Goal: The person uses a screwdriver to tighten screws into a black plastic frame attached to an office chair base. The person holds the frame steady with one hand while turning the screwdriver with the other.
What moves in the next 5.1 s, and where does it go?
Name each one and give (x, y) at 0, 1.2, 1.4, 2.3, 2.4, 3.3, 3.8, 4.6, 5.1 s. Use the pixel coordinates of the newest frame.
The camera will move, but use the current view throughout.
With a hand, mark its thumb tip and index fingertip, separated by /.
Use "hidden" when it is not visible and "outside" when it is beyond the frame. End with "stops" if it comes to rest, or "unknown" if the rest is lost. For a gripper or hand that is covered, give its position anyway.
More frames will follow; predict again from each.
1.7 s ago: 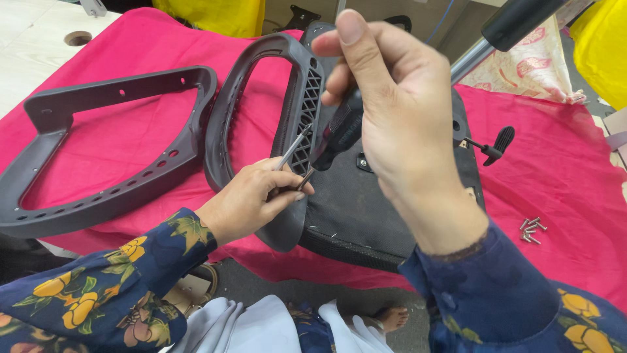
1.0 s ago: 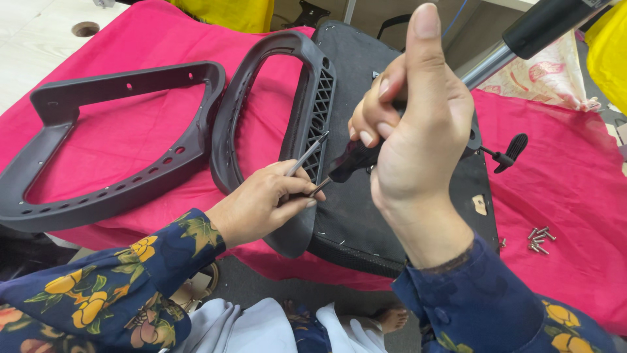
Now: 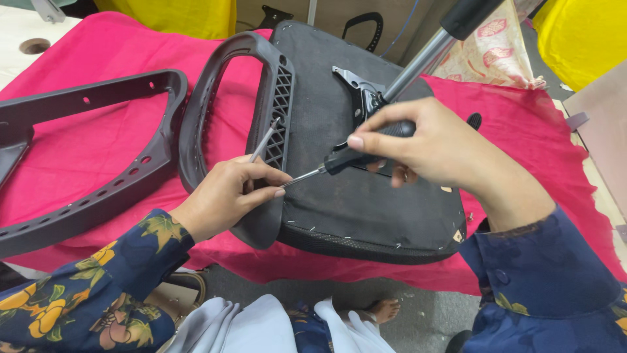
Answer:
black-handled screwdriver: (345, 158) (242, 122) (209, 127) (261, 149) (261, 148) (264, 152) (264, 153) (267, 150) (258, 147)
red and black screwdriver: (254, 156) (296, 161) (347, 142) (328, 144) (326, 144) (312, 167) (311, 166) (320, 156) (315, 146)
left hand: (279, 195)/(290, 179) (249, 102)/(249, 128) (231, 126)/(231, 147) (274, 194)/(272, 172) (273, 194)/(273, 172) (278, 187)/(270, 177) (278, 190)/(273, 178) (278, 189)/(271, 179) (279, 192)/(261, 164)
right hand: (359, 145)/(361, 145) (308, 178)/(303, 162) (371, 130)/(365, 130) (332, 118)/(345, 132) (331, 119)/(344, 132) (341, 79)/(355, 144) (327, 88)/(379, 148) (393, 32)/(362, 98) (342, 34)/(324, 91)

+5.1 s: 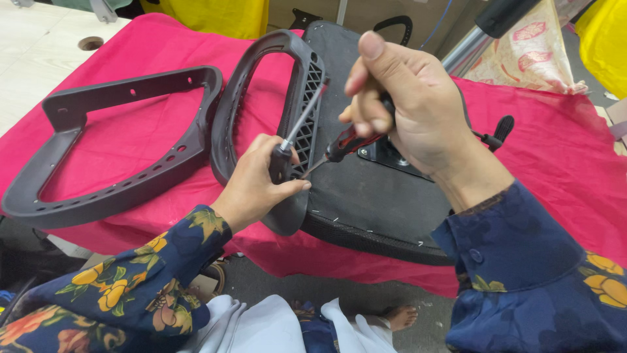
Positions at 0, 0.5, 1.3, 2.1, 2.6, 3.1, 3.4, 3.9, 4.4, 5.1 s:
black-handled screwdriver: (287, 145) (292, 154) (284, 151) (285, 148) (284, 148) (285, 146) (286, 148) (284, 147) (285, 148) (331, 136)
red and black screwdriver: (345, 143) (366, 170) (353, 167) (334, 170) (339, 165) (358, 159) (344, 176) (380, 194) (328, 166) (283, 156)
left hand: (305, 189)/(289, 161) (303, 198)/(276, 153) (306, 200)/(289, 167) (308, 197)/(291, 160) (306, 195)/(291, 161) (306, 195)/(288, 166) (304, 201)/(287, 163) (304, 195)/(286, 166) (296, 167)/(318, 156) (314, 122)/(318, 133)
right hand: (376, 37)/(356, 91) (370, 185)/(362, 162) (371, 179)/(357, 161) (371, 174)/(352, 163) (378, 163)/(364, 154) (379, 168)/(371, 156) (400, 183)/(354, 162) (400, 215)/(392, 190) (331, 186)/(328, 168) (345, 164)/(332, 155)

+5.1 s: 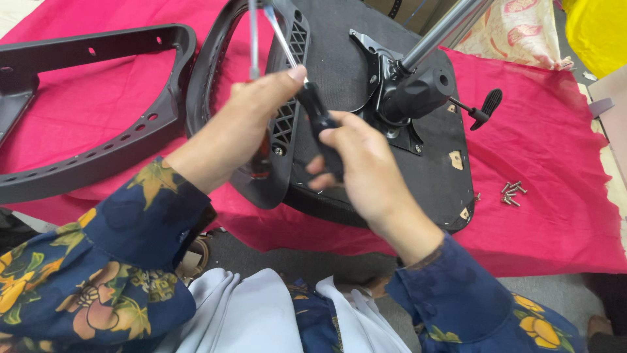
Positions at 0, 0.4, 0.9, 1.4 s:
black-handled screwdriver: (312, 101) (358, 144) (350, 139) (342, 129)
red and black screwdriver: (259, 123) (248, 108) (247, 116) (248, 115)
left hand: (294, 84)/(298, 99) (274, 175)/(278, 136) (282, 171)/(282, 141) (282, 160)/(279, 140)
right hand: (327, 133)/(313, 123) (395, 137)/(375, 129) (383, 128)/(364, 127) (364, 109)/(357, 102)

